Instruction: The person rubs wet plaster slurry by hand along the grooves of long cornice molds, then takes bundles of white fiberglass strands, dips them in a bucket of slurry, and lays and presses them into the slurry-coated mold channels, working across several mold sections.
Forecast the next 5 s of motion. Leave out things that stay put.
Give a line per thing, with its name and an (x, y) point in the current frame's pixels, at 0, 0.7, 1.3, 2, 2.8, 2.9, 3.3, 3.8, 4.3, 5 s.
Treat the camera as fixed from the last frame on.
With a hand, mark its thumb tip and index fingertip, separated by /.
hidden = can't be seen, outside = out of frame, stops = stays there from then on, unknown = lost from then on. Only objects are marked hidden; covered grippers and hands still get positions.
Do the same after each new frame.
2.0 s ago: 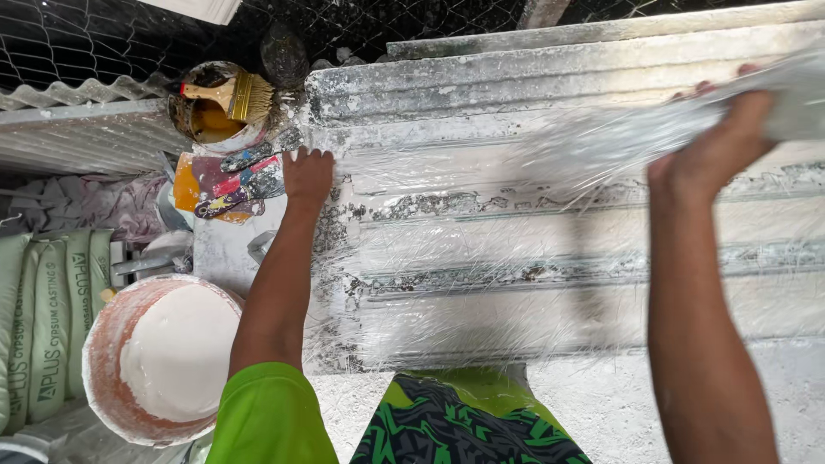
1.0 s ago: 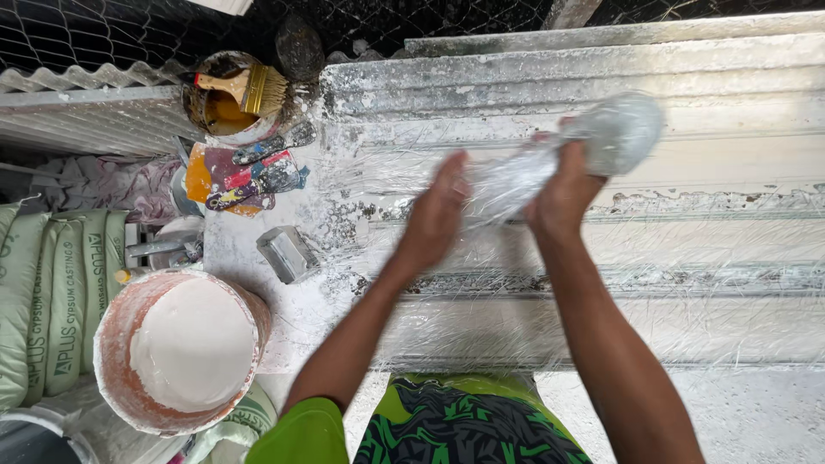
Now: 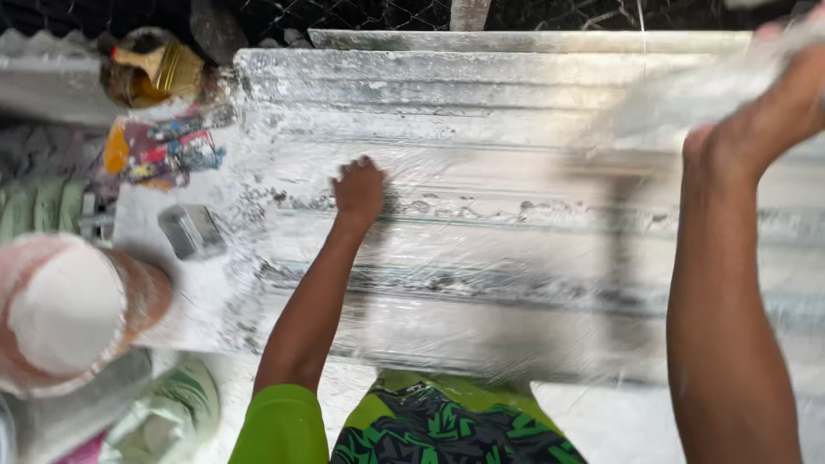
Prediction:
bundle of white fiberglass strands: (728, 88) (774, 106) outside (795, 158) outside outside outside outside outside outside
left hand: (385, 163)/(366, 151) (471, 163)/(454, 162) (531, 163)/(510, 142) (653, 200)/(645, 189) (748, 190)/(726, 192) (669, 182)/(648, 184) (805, 214)/(787, 224) outside outside outside
right hand: (798, 55)/(793, 37) (790, 82)/(803, 72) outside (787, 148)/outside outside outside outside outside outside outside

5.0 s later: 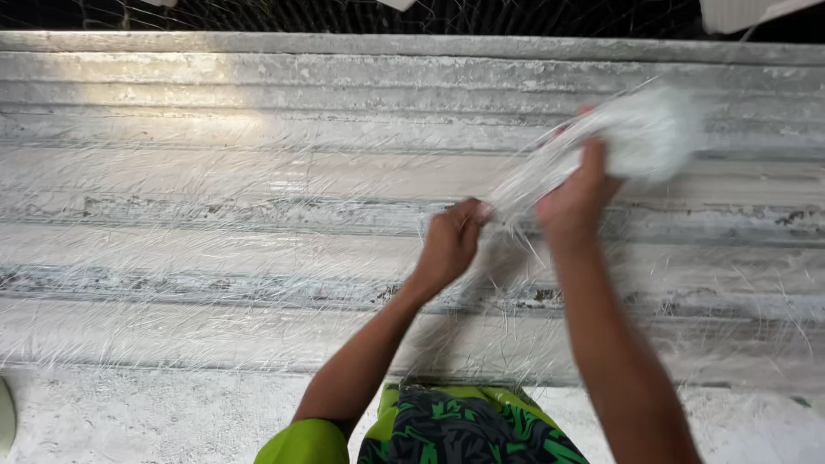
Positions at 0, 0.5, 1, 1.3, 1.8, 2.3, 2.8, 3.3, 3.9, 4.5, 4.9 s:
bundle of white fiberglass strands: (606, 139) (634, 162) outside outside (801, 109) (690, 156) (761, 181) outside outside outside outside
left hand: (483, 212)/(486, 212) (518, 201)/(514, 192) (544, 175)/(523, 162) (561, 198)/(573, 191) (303, 166)/(295, 176) (560, 210)/(565, 198) (624, 215)/(610, 195) (653, 194)/(637, 174) (764, 209)/(752, 199) outside/(817, 187) (766, 177)/(748, 176)
right hand: (586, 140)/(606, 113) (633, 160)/(666, 141) outside/(806, 113) outside outside/(820, 77) (678, 153)/(674, 136) (755, 173)/(758, 147) outside outside outside outside

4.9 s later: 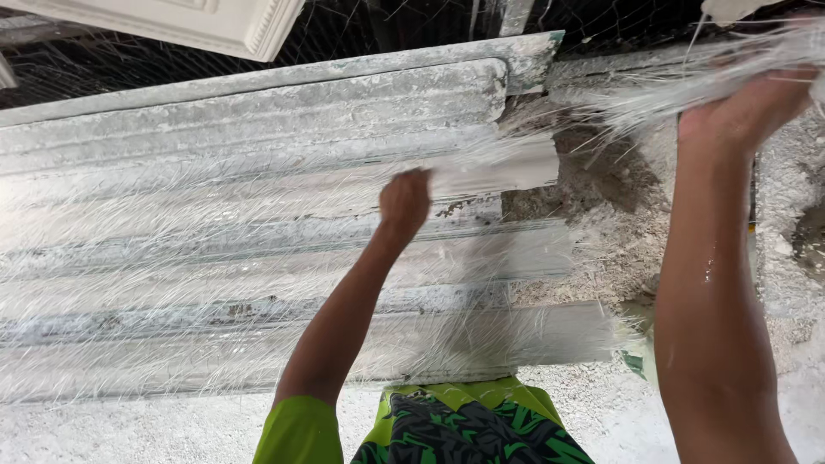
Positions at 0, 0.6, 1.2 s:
bundle of white fiberglass strands: (741, 71) outside (787, 126)
left hand: (425, 169)/(424, 168) (498, 168)/(487, 172) (557, 166)/(547, 173)
right hand: (817, 56)/(779, 30) outside (818, 117)/(785, 83)

